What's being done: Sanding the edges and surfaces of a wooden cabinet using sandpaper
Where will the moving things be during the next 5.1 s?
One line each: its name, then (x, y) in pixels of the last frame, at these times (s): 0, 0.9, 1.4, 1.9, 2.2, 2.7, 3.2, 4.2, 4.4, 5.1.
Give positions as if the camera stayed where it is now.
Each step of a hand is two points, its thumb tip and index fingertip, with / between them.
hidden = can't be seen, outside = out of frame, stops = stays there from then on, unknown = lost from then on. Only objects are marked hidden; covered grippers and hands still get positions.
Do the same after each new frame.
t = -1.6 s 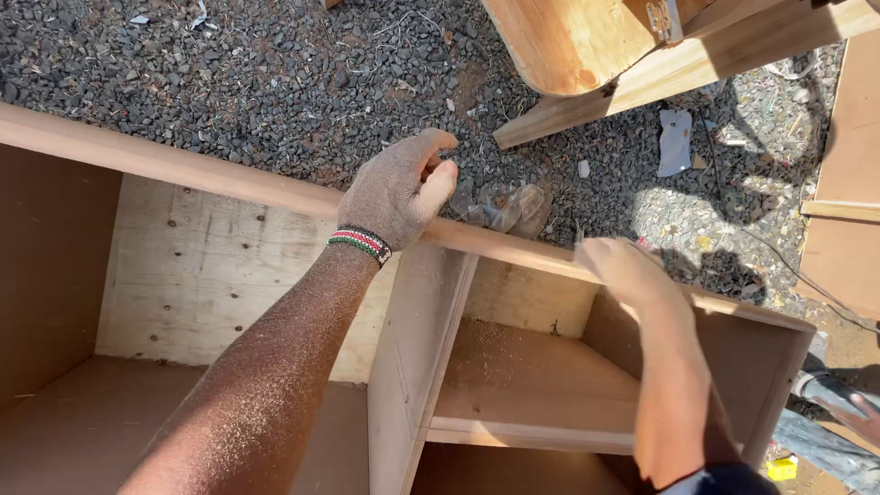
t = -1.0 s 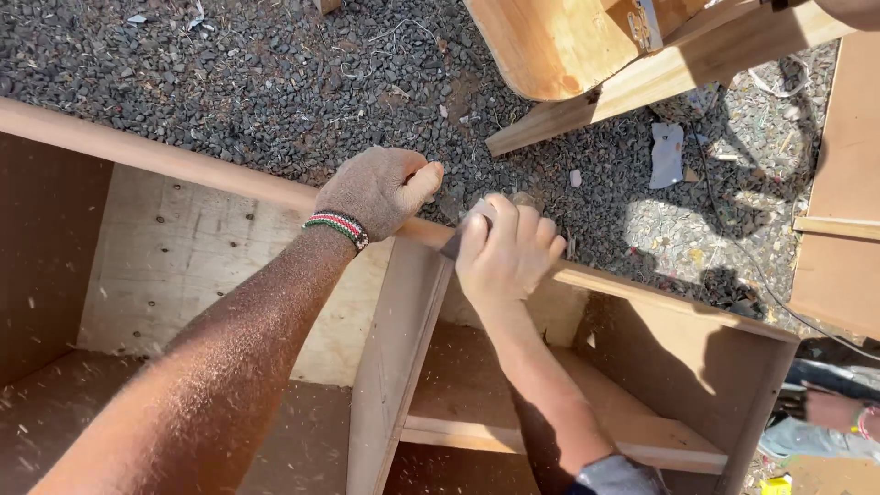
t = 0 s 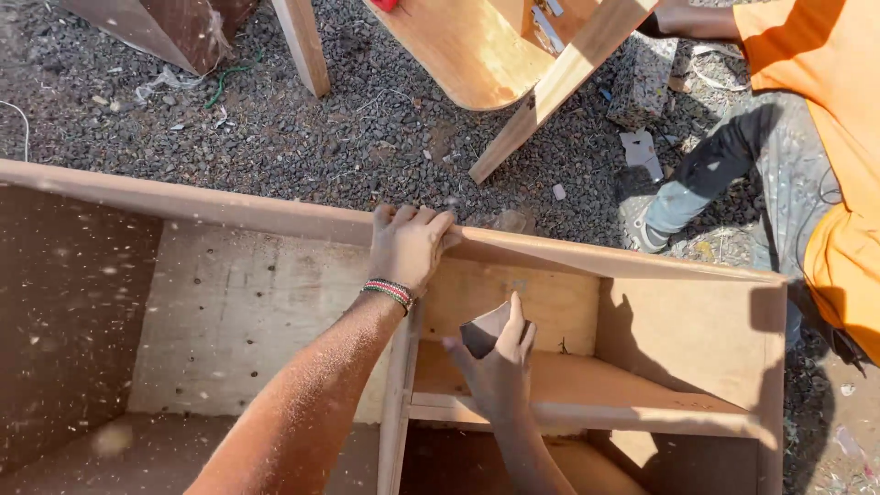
folded sandpaper: (487, 329) (480, 330) (484, 332) (487, 327) (490, 235) (531, 240) (522, 234) (454, 204) (453, 203) (450, 218)
left hand: (444, 229)/(444, 235) (438, 259)/(420, 247) (440, 268)/(423, 247) (441, 264)/(426, 251) (438, 274)/(425, 243) (433, 278)/(416, 242) (432, 274)/(415, 240) (434, 285)/(432, 227) (438, 280)/(431, 224) (436, 257)/(404, 237)
right hand: (444, 340)/(518, 295) (455, 340)/(497, 298) (469, 338)/(504, 308) (475, 329)/(505, 298) (477, 256)/(494, 196) (520, 257)/(525, 204) (507, 253)/(517, 201) (441, 200)/(454, 184) (440, 201)/(452, 186) (433, 203)/(441, 206)

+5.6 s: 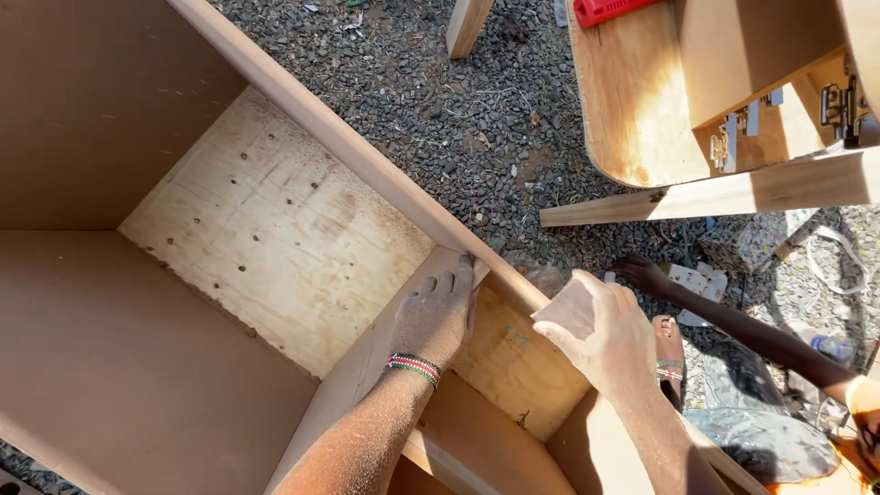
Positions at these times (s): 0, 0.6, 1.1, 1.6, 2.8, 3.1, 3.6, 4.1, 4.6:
folded sandpaper: (569, 308) (535, 286) (597, 339) (539, 282) (482, 247) (582, 321) (569, 320) (588, 338) (557, 295)
left hand: (477, 292)/(463, 257) (468, 304)/(467, 267) (463, 309)/(475, 249) (463, 308)/(477, 247) (476, 297)/(460, 272) (471, 299)/(462, 267) (470, 300)/(457, 286) (479, 289)/(455, 290) (473, 287)/(452, 247)
right hand: (542, 325)/(581, 266) (509, 294)/(550, 265) (566, 340)/(612, 321) (510, 284)/(558, 263) (480, 254)/(487, 243) (574, 330)/(591, 295) (560, 324)/(574, 292) (578, 344)/(577, 313) (586, 376)/(578, 321)

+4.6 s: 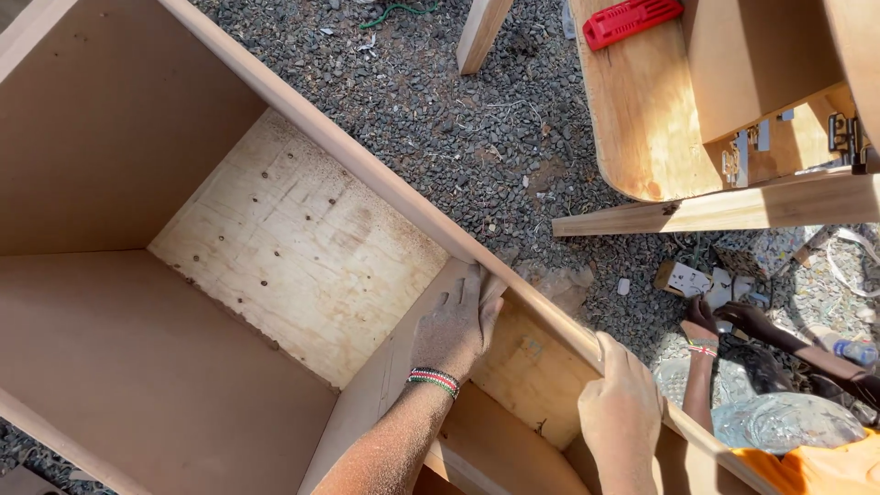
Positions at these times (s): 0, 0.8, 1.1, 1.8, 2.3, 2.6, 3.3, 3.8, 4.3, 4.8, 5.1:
folded sandpaper: (580, 309) (512, 218) (541, 257) (593, 328) (584, 310) (579, 300) (542, 305) (425, 204) (418, 201) (431, 196) (424, 193)
left hand: (496, 301)/(474, 262) (503, 303)/(478, 264) (500, 305)/(476, 265) (491, 313)/(477, 264) (490, 309)/(469, 250) (484, 317)/(506, 268) (429, 211)/(435, 191) (359, 145)/(350, 132) (375, 170)/(372, 171) (346, 144)/(353, 142) (287, 95)/(274, 85)
right hand: (609, 388)/(600, 334) (542, 221)/(531, 161) (569, 310)/(565, 286) (597, 310)/(630, 285) (575, 293)/(569, 289) (572, 285)/(588, 281) (542, 279)/(549, 270) (412, 169)/(428, 174) (412, 167)/(425, 175) (427, 173)/(460, 172) (427, 169)/(455, 175)

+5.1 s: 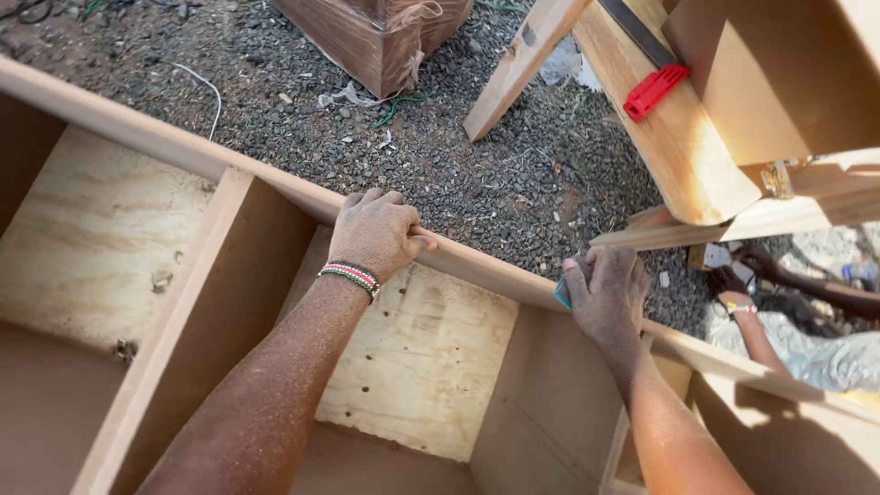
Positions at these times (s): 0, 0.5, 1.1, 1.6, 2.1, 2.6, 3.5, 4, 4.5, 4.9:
folded sandpaper: (569, 285) (483, 260) (387, 232) hidden hidden hidden hidden hidden hidden (458, 262)
left hand: (433, 243)/(412, 235) (430, 182)/(391, 213) (422, 160)/(401, 193) (535, 212)/(503, 240) (397, 190)/(356, 193) (427, 211)/(399, 235) (392, 250)/(396, 253) (334, 208)/(329, 215) (294, 193)/(290, 206) (323, 195)/(325, 201)
right hand: (567, 265)/(591, 262) (563, 311)/(566, 285) (408, 264)/(395, 229) (470, 267)/(456, 260) (552, 249)/(547, 250) (547, 251)/(548, 252) (547, 249)/(550, 247) (549, 249)/(553, 245) (560, 248)/(555, 246) (567, 251)/(564, 239)

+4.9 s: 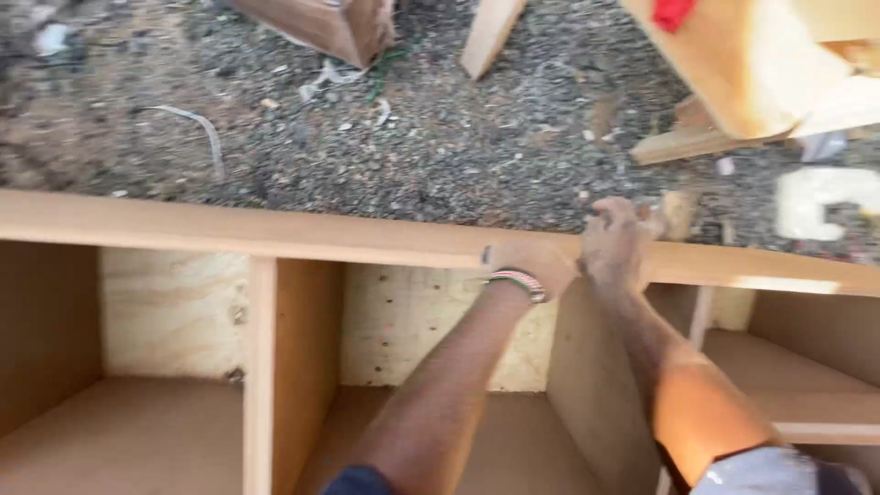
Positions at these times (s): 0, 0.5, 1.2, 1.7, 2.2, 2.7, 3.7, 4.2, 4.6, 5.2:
folded sandpaper: (488, 256) hidden hidden hidden hidden hidden (478, 280) (581, 276) (663, 274) (559, 269)
left hand: (340, 235)/(343, 233) (484, 286)/(474, 286) (503, 256)/(502, 267) (491, 243)/(467, 243) (527, 285)/(528, 273) (616, 276)/(607, 281) (553, 246)/(530, 228) (524, 243)/(489, 251) (662, 264)/(626, 275) (542, 270)/(534, 272)
right hand: (600, 228)/(595, 213) (594, 224)/(586, 213) (604, 226)/(590, 214) (616, 247)/(610, 239) (706, 258)/(689, 246) (711, 257)/(694, 243) (716, 261)/(695, 240) (704, 258)/(687, 236) (714, 259)/(693, 239) (720, 264)/(699, 245)

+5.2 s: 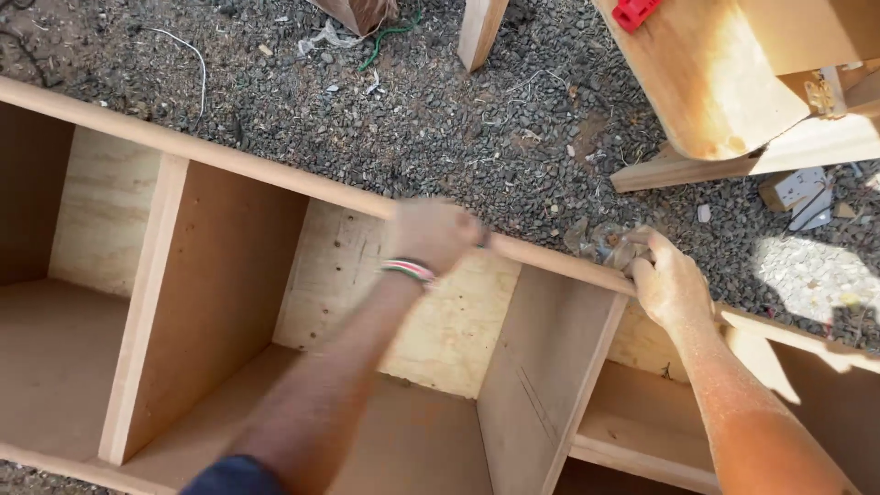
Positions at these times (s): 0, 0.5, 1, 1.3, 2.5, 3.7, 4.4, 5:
folded sandpaper: (483, 237) (606, 290) (585, 281) (382, 205) (477, 229) (525, 245) (520, 258) (434, 302)
left hand: (464, 231)/(459, 235) (592, 268)/(576, 285) (571, 256)/(558, 281) (373, 192)/(373, 181) (495, 231)/(480, 218) (550, 248)/(499, 220) (531, 272)/(517, 241) (438, 316)/(444, 304)
right hand: (644, 261)/(633, 244) (646, 265)/(649, 267) (632, 267)/(627, 255) (636, 264)/(637, 267) (645, 264)/(634, 241) (643, 255)/(630, 239) (604, 261)/(603, 260) (429, 216)/(438, 199)

